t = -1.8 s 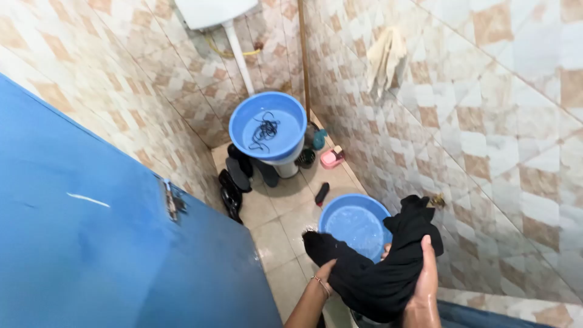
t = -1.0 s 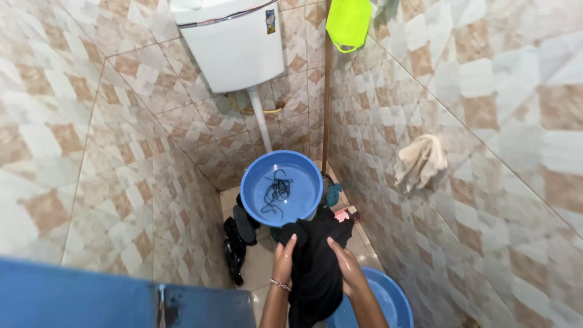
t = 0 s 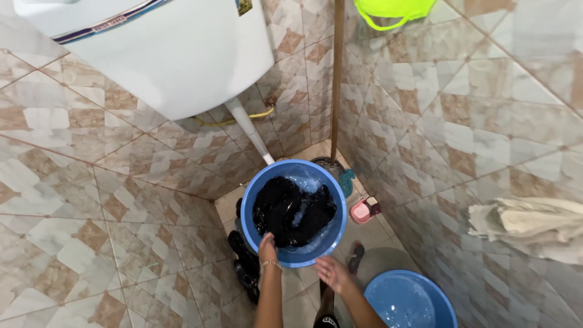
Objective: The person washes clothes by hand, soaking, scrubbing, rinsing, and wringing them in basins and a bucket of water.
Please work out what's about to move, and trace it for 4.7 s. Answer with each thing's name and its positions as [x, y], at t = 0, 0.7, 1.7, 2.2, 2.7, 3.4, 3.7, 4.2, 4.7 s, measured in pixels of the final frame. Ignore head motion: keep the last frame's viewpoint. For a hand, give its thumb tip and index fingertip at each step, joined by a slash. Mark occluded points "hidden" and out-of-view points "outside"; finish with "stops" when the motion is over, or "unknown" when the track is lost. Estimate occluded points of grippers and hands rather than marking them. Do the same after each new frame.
left hand: [270, 232]/[270, 229] [308, 322]/[312, 309] outside outside outside outside outside outside outside
right hand: [326, 252]/[318, 252] outside outside outside outside outside outside outside outside

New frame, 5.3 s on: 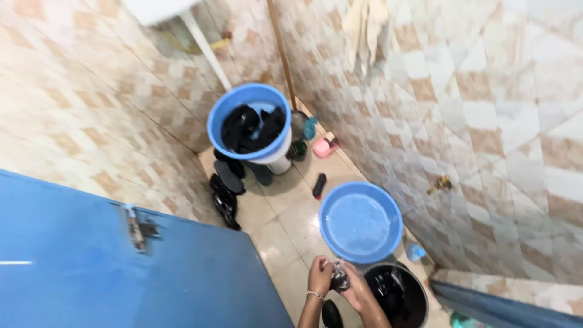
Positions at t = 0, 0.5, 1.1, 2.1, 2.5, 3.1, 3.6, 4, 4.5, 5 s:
black garment: [251, 129] [251, 129] [251, 129] [251, 129] [240, 136] [249, 150] stops
small grey and black sock: [339, 277] [298, 221] [256, 163] [251, 110] [249, 113] [247, 126] [249, 145] [251, 131] [242, 129] [260, 142]
left hand: [332, 260]/[330, 258] [287, 204]/[290, 204] [245, 156]/[240, 155] [233, 116]/[235, 119] [248, 123]/[243, 115] [254, 136]/[250, 138] [248, 143]/[252, 146] [234, 142]/[237, 143] [242, 133]/[245, 130] [248, 144]/[252, 144]
right hand: [345, 262]/[338, 263] [301, 207]/[293, 201] [265, 154]/[260, 154] [253, 108]/[253, 108] [252, 116]/[251, 111] [245, 133]/[244, 131] [246, 137]/[248, 137] [258, 132]/[257, 130] [238, 134]/[240, 135] [257, 147]/[255, 141]

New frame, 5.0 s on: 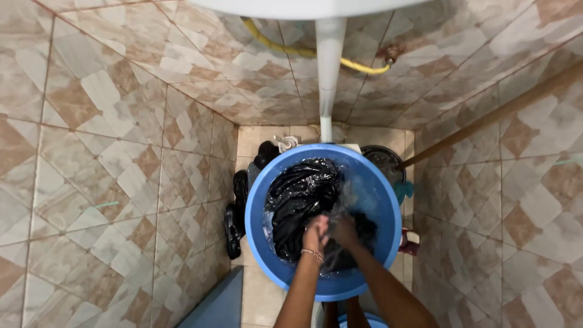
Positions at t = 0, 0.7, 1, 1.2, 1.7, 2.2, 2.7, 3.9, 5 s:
black garment: [308, 210] [308, 210] [308, 210] [308, 210] [308, 210] [308, 210] [308, 210] [308, 210] [320, 215]
small grey and black sock: [335, 232] [338, 236] [323, 223] [337, 225] [350, 239] [375, 269] [352, 255] outside outside
left hand: [318, 220]/[323, 216] [334, 223]/[338, 221] [316, 235]/[320, 232] [320, 232]/[335, 235] [343, 237]/[345, 217] [415, 259]/[416, 258] [337, 183]/[345, 194] [308, 265]/[330, 268] [285, 240]/[294, 238]
right hand: [326, 229]/[329, 215] [346, 211]/[346, 214] [337, 224]/[337, 221] [347, 213]/[345, 210] [342, 240]/[336, 237] [339, 271]/[343, 272] [337, 249]/[348, 241] outside [298, 241]/[310, 217]

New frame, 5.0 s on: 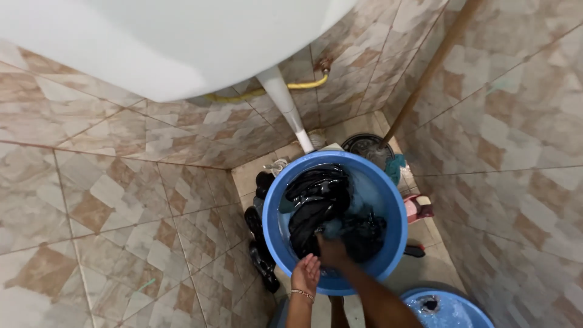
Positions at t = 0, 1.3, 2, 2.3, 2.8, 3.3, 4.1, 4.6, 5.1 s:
black garment: [323, 219] [333, 262] [332, 254] stops
dark tangled cord: hidden [318, 207] [337, 204] [322, 211] [313, 211] [313, 209] [324, 214] [359, 220] [349, 219]
left hand: [303, 255]/[311, 250] [324, 241]/[326, 235] [290, 246]/[291, 246] [297, 243]/[300, 238] [314, 216]/[311, 212] [299, 218]/[295, 213] [312, 191]/[322, 192] [347, 182]/[354, 199] [329, 173]/[345, 171]
right hand: [315, 251]/[316, 225] [330, 233]/[338, 216] [337, 220]/[332, 212] [326, 194]/[322, 196] [317, 213]/[320, 207] [323, 212]/[322, 204] [331, 208]/[320, 200] [379, 194]/[352, 188] [362, 185]/[366, 166]

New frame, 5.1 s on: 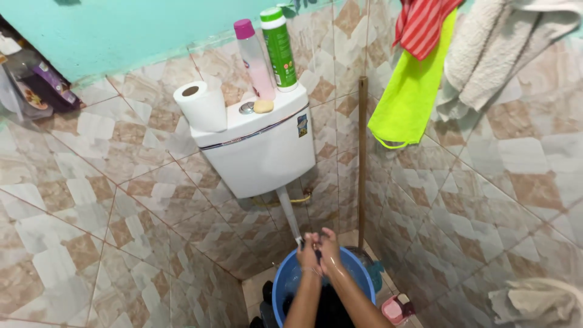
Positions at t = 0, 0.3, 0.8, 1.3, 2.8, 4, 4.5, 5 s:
black garment: [328, 310] [328, 310] [328, 310] [328, 310] [328, 310] [319, 311] [312, 319] [304, 295]
dark tangled cord: [316, 250] [309, 239] [326, 242] [319, 238] [322, 269] outside stops
left hand: [305, 227]/[312, 229] [284, 229]/[300, 231] [311, 227]/[314, 222] [302, 224]/[308, 217] [292, 243]/[283, 245] [285, 297]/[292, 298] [283, 322]/[289, 327] [271, 271]/[293, 265]
right hand: [320, 235]/[322, 228] [321, 230]/[317, 226] [332, 227]/[324, 224] [319, 225]/[315, 221] [329, 252]/[330, 257] [335, 309]/[341, 300] [305, 305]/[304, 299] [316, 279]/[299, 275]

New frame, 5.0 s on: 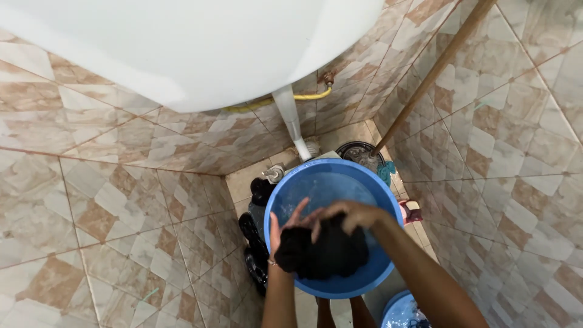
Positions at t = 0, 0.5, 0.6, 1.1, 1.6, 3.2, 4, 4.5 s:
black garment: [323, 248] [323, 222] [326, 220] [330, 221] [333, 226] [337, 241] [317, 234] [337, 241]
left hand: [273, 216]/[309, 205] [290, 216]/[285, 215] [292, 213]/[284, 211] [291, 222]/[300, 216] [315, 225]/[326, 224] [315, 229]/[322, 229] [310, 221]/[321, 224] [317, 232]/[330, 230]
right hand: [345, 229]/[318, 218] [318, 218]/[322, 198] [316, 215]/[319, 194] [318, 212]/[323, 201] [316, 254]/[312, 238] [329, 231]/[330, 230] [322, 233]/[325, 231] [317, 264]/[320, 255]

